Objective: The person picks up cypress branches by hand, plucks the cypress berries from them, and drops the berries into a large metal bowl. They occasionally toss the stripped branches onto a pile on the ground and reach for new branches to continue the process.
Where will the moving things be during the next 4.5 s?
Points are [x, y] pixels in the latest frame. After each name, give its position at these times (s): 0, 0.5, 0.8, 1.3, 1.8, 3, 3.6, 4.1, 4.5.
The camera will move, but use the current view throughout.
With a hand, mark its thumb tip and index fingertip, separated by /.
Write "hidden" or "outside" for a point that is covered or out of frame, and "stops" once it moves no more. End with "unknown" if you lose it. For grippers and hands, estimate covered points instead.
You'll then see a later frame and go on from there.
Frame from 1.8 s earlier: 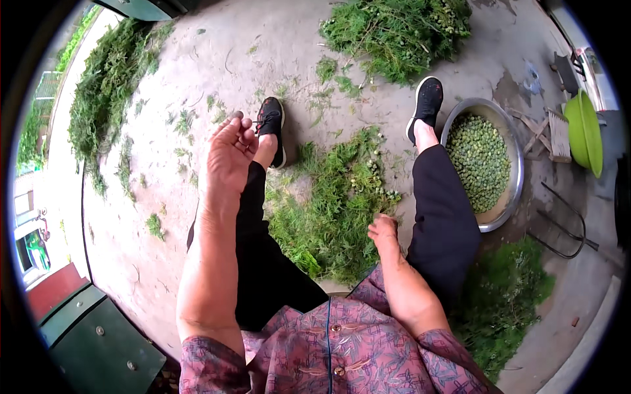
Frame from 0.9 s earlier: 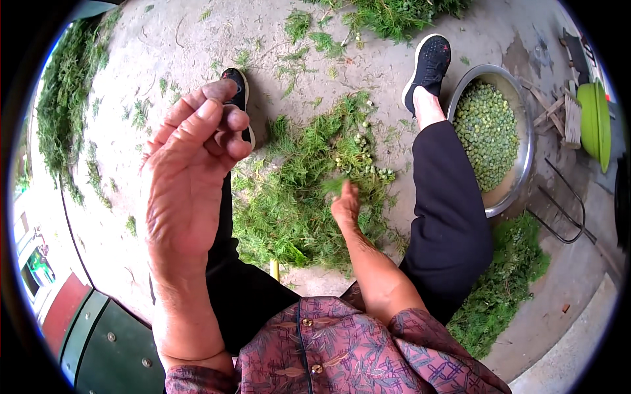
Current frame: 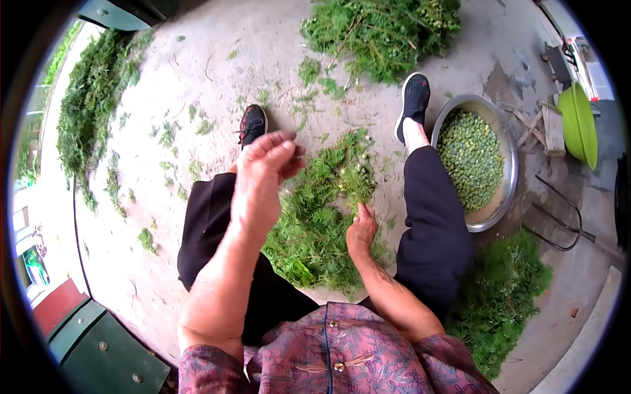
cypress branch with berries: [355, 185] [306, 224] [321, 268] [332, 297] [347, 325] [338, 335] [342, 336] [342, 348] [341, 351]
left hand: [287, 144]/[293, 137] [315, 236]/[316, 236] [316, 268]/[322, 261] [347, 300]/[346, 292] [350, 315]/[352, 304] [350, 317]/[359, 310] [344, 305]/[345, 298] [347, 309]/[348, 311] [352, 307]/[351, 309]
right hand: [357, 220]/[361, 203] [320, 280]/[309, 265] [366, 268]/[367, 258] [351, 286]/[349, 276] [371, 310]/[358, 290] [368, 294]/[354, 293] [489, 214]/[480, 207] [523, 206]/[519, 198] [486, 231]/[486, 225]

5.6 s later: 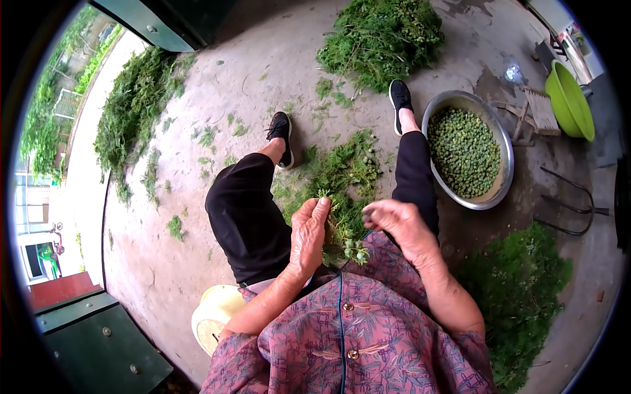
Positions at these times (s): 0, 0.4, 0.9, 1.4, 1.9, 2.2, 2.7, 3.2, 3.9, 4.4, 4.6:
left hand: [326, 200]/[329, 215] [353, 234]/[351, 229] [352, 231]/[347, 234] [354, 242]/[351, 237] [345, 230]/[344, 226] [348, 234]/[346, 229] [345, 232]/[342, 228] [348, 234]/[345, 226] stops
right hand: [374, 213]/[366, 213] [353, 221]/[353, 221] [375, 205]/[368, 209] [356, 227]/[357, 222] [363, 227]/[354, 213] [362, 225]/[356, 218] [359, 226]/[354, 219] [367, 220]/[360, 215] [372, 211]/[361, 214] [385, 204]/[376, 203] [350, 227]/[355, 219]

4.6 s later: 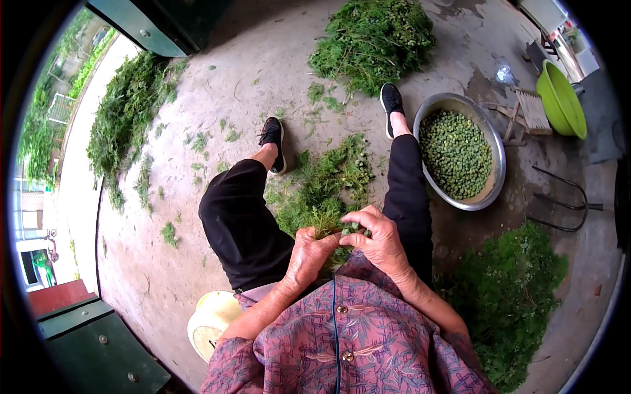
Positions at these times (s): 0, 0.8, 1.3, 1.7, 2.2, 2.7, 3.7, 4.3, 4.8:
cypress branch with berries: [330, 227] [326, 227] [330, 234] [331, 234] [331, 231] [333, 230] [227, 173] hidden hidden
left hand: [344, 238]/[343, 234] [331, 222]/[329, 222] [326, 218]/[327, 215] [330, 223]/[331, 220] [334, 222]/[338, 223] [334, 218]/[334, 216] [206, 182]/[214, 168] [206, 127]/[211, 124] [306, 83]/[313, 84]
right hand: [345, 231]/[349, 222] [391, 195]/[389, 194] [346, 230]/[341, 218] [345, 233]/[341, 220] [355, 227]/[354, 218] [409, 187]/[411, 183] [448, 166]/[441, 162] [417, 157]/[406, 158] [410, 168]/[405, 168]

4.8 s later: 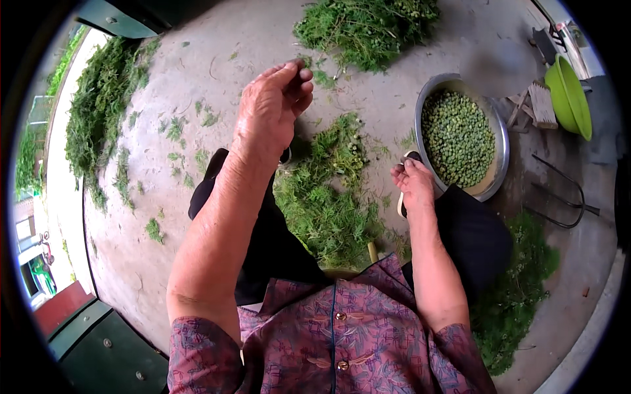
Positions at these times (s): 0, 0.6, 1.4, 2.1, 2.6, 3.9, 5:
left hand: [288, 68]/[297, 67] [311, 41]/[319, 44] [288, 54]/[296, 54] [297, 58]/[304, 63] [298, 51]/[306, 55] [315, 54]/[321, 58] [290, 53]/[297, 56]
right hand: [410, 161]/[404, 160] [391, 181]/[391, 178] [369, 143]/[372, 141] [357, 150]/[358, 143] [417, 134]/[421, 123] [355, 166]/[359, 157] [333, 166]/[334, 165]

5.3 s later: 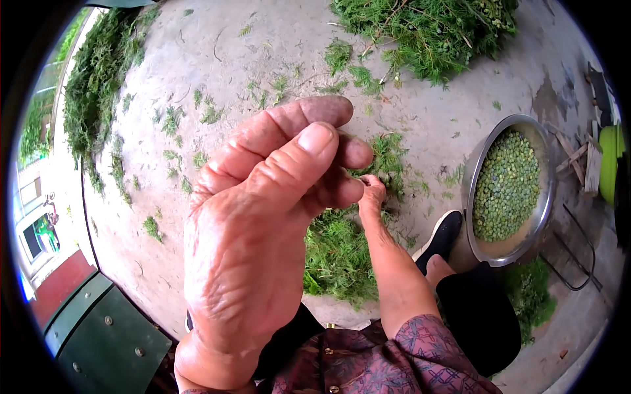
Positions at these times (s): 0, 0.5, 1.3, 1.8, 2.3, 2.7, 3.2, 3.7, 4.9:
cypress sprig with berry cluster: [373, 175] [425, 200] [545, 275] [550, 301] [560, 312] [564, 312] [568, 316] [564, 314] [554, 273]
left hand: [318, 123]/[335, 108] [400, 183]/[418, 148] [500, 224]/[495, 217] [509, 242]/[501, 243] [535, 255]/[517, 245] [526, 238]/[515, 229] [511, 230]/[511, 221] [516, 232]/[513, 229] [508, 200]/[495, 207]
right hand: [356, 178]/[359, 176] [431, 188]/[435, 178] [537, 228]/[529, 200] [548, 234]/[540, 208] [560, 224]/[533, 220] [559, 229]/[537, 219] [556, 243]/[542, 221] [557, 232]/[540, 221] [523, 224]/[519, 206]

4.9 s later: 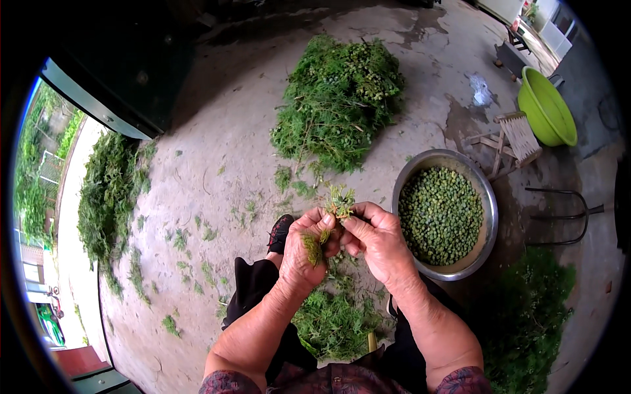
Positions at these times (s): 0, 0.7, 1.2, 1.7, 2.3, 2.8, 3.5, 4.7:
cypress sprig with berry cluster: [328, 222] [333, 230] [351, 243] [296, 220] [237, 230] [228, 238] [210, 250] [294, 294]
small cypress twig with berries: hidden hidden hidden hidden hidden [284, 243] [278, 243] [283, 325]
left hand: [331, 213]/[331, 221] [341, 217]/[337, 228] [361, 234]/[362, 239] [300, 207]/[300, 213] [248, 207]/[246, 206] [230, 211]/[237, 208] [211, 215]/[224, 210] [311, 282]/[317, 276]
right hand: [349, 219]/[347, 213] [348, 219]/[348, 206] [376, 218]/[375, 216] [455, 203]/[458, 192] [467, 228]/[478, 225] [320, 302]/[320, 282] [336, 273]/[337, 268] [328, 284]/[327, 278]

